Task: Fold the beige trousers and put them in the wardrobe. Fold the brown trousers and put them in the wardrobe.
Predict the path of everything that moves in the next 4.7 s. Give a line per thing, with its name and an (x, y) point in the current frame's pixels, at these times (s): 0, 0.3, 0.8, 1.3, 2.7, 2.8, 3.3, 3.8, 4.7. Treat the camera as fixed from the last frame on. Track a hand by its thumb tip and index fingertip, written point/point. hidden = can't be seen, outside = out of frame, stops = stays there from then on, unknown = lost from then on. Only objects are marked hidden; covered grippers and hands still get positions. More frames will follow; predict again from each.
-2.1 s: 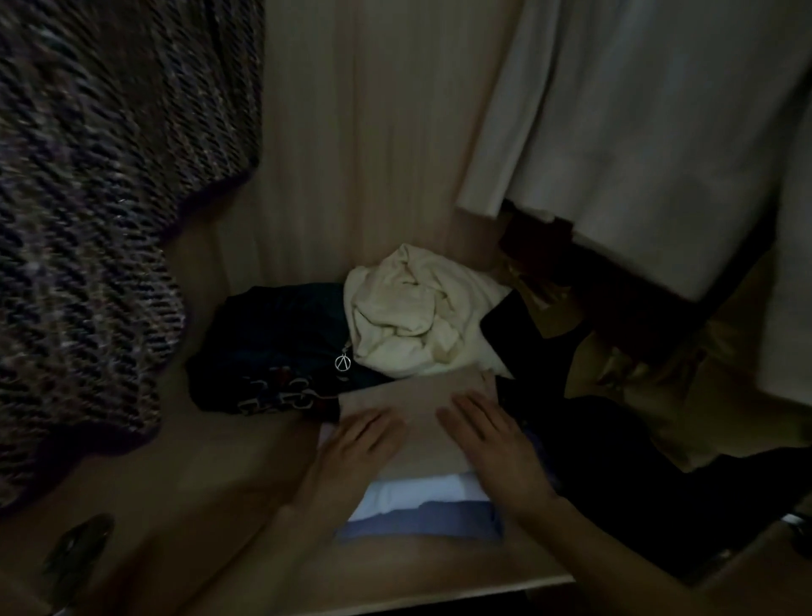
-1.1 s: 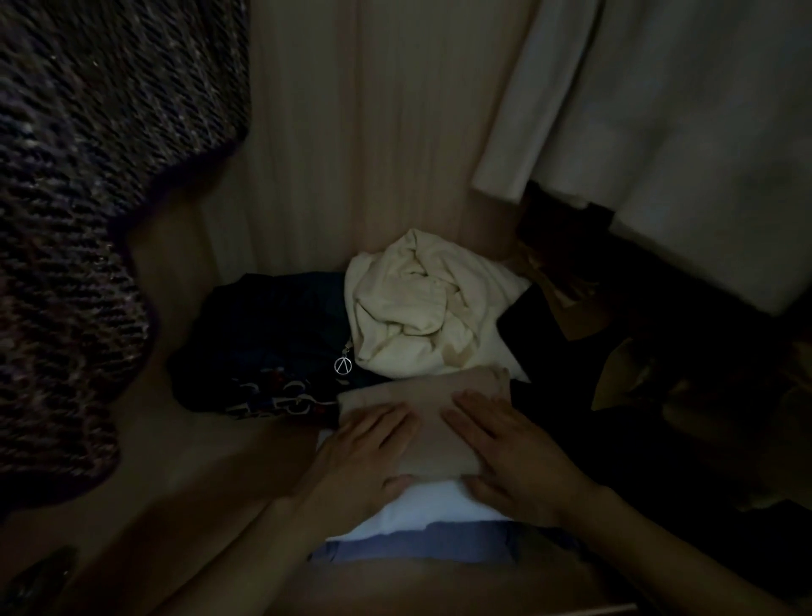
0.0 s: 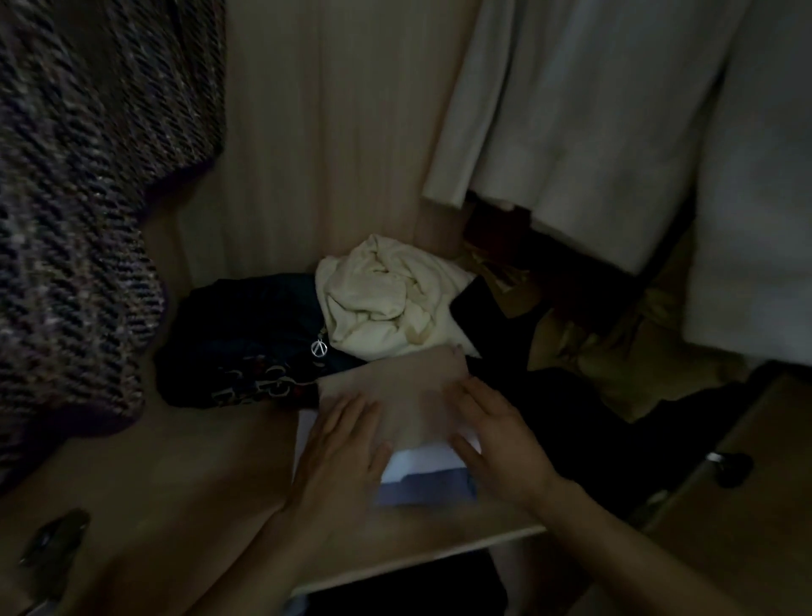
left hand: (381, 442)/(372, 424) (397, 470)/(392, 427) outside/(491, 563) outside unknown
right hand: (449, 431)/(448, 388) (454, 467)/(452, 406) outside/(555, 559) outside unknown

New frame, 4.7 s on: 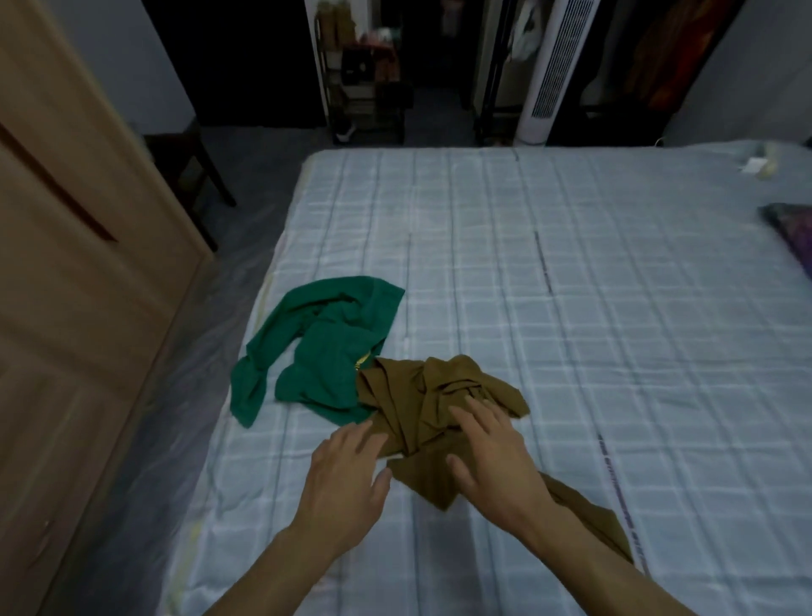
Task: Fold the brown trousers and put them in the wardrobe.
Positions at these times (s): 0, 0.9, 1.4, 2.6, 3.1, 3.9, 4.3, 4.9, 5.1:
brown trousers: (438, 419) (454, 420) (440, 430) outside outside hidden hidden hidden hidden
left hand: (385, 480)/(383, 447) (385, 432)/(393, 405) (394, 440)/(399, 404) outside outside unknown
right hand: (446, 452)/(449, 401) (417, 435)/(415, 418) (447, 436)/(448, 439) unknown

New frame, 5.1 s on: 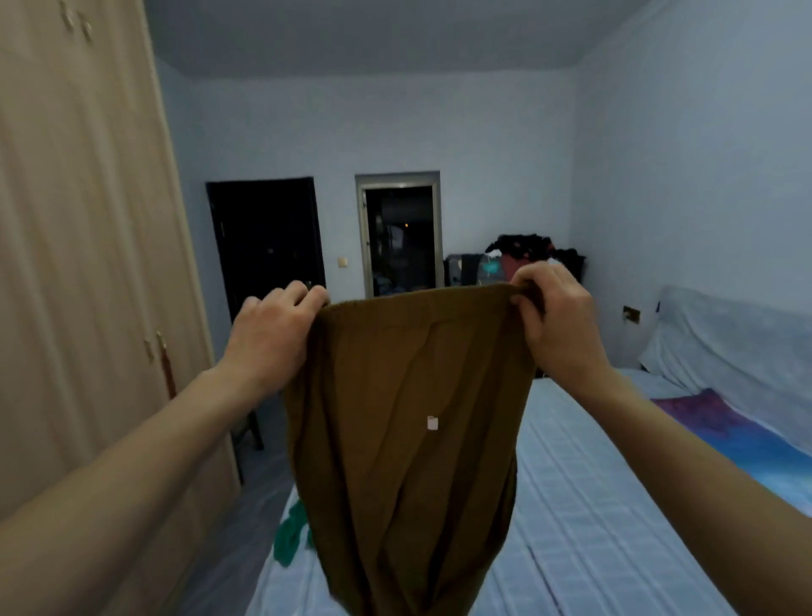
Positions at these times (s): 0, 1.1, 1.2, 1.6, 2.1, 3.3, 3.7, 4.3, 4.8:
brown trousers: (410, 457) (403, 456) (403, 458) (398, 476) (398, 489) (410, 518) (405, 559) (430, 570) (446, 551)
left hand: (306, 321)/(324, 299) (296, 311)/(308, 312) (294, 317)/(309, 318) (284, 348)/(295, 348) (288, 386)/(280, 378) (332, 402)/(327, 408) (391, 441)/(383, 447) (406, 441)/(422, 451) (414, 489)/(397, 413)
right hand: (523, 296)/(517, 284) (495, 337)/(475, 328) (492, 338)/(473, 333) (477, 360)/(467, 351) (495, 346)/(502, 336) (483, 392)/(487, 393) (416, 440)/(421, 442) (415, 461)/(417, 446) (455, 429)/(453, 410)

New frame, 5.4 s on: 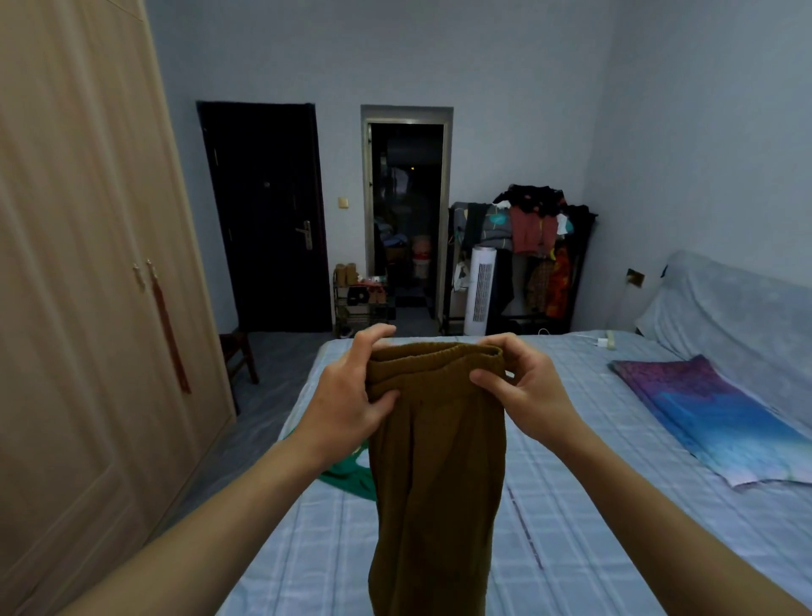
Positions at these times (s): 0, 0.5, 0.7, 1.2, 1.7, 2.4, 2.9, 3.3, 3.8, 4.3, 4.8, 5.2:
brown trousers: (435, 483) (423, 465) (436, 382) (533, 275) (535, 313) (442, 223) (499, 296) (550, 597) outside outside outside (471, 606)
left hand: (402, 394)/(395, 331) (398, 330)/(409, 296) (398, 226)/(420, 185) (498, 7)/outside (487, 147)/(487, 116) (436, 103)/(429, 92) (458, 248)/(456, 231) (501, 567)/(502, 538) outside outside (452, 575)/(453, 551) (440, 549)/(440, 531)
right hand: (472, 375)/(471, 353) (474, 329)/(477, 312) (493, 221)/(504, 200) outside (583, 150)/(594, 132) (494, 110)/(506, 97) (534, 251)/(542, 236) (594, 563)/(600, 538) outside outside (510, 556)/(509, 541) (486, 539)/(487, 526)

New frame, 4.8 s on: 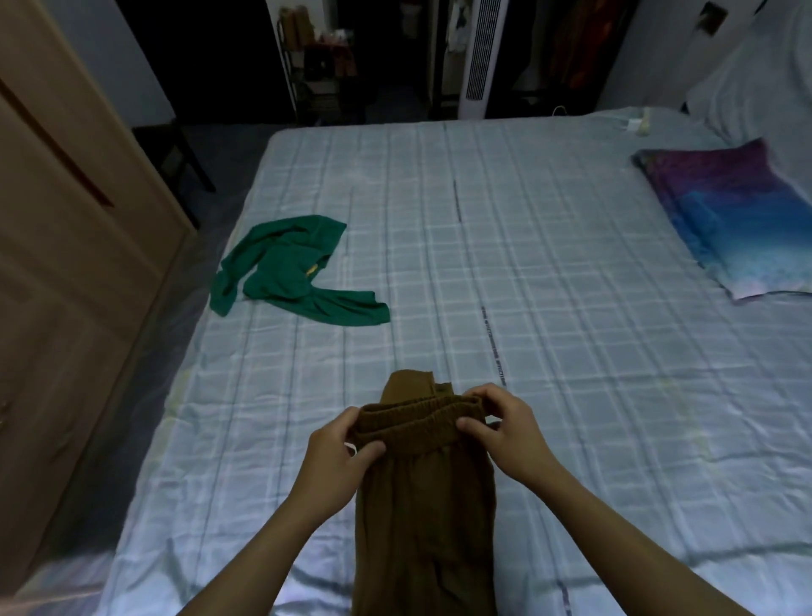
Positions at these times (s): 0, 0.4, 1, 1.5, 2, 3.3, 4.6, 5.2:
brown trousers: (425, 502) (417, 445) (417, 438) (417, 452) (422, 481) (418, 493) (416, 411) (418, 415)
left hand: (381, 445)/(384, 420) (389, 387)/(390, 370) (391, 380)/(382, 363) (410, 427)/(405, 397) (411, 428)/(404, 398) (345, 588)/(364, 598) (375, 368)/(371, 356) (388, 419)/(379, 394)
right hand: (460, 422)/(460, 406) (443, 376)/(446, 362) (437, 385)/(448, 365) (415, 429)/(424, 399) (418, 429)/(425, 400) (484, 600)/(465, 591) (452, 369)/(459, 352) (425, 411)/(430, 382)

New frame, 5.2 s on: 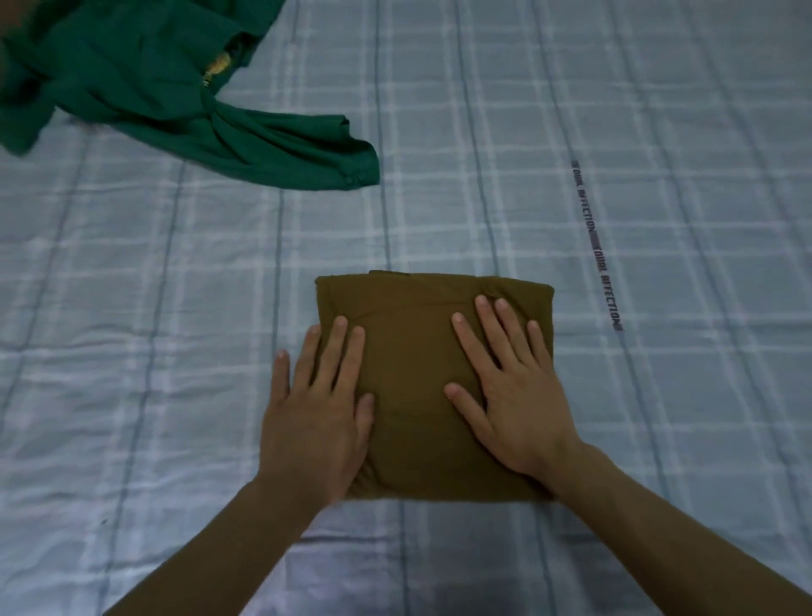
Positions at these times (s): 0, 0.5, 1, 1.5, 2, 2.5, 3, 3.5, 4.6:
brown trousers: (435, 386) (431, 386) (431, 386) (428, 381) (430, 381) (417, 426) hidden hidden hidden
left hand: (368, 394)/(352, 336) (425, 375)/(417, 313) (415, 476)/(415, 396) (348, 465)/(359, 454) (349, 447)/(371, 424) (262, 510)/(314, 442) unknown
right hand: (451, 379)/(464, 315) (456, 371)/(468, 308) (457, 448)/(461, 372) (489, 489)/(467, 406) (503, 457)/(477, 404) (567, 481)/(518, 430) unknown

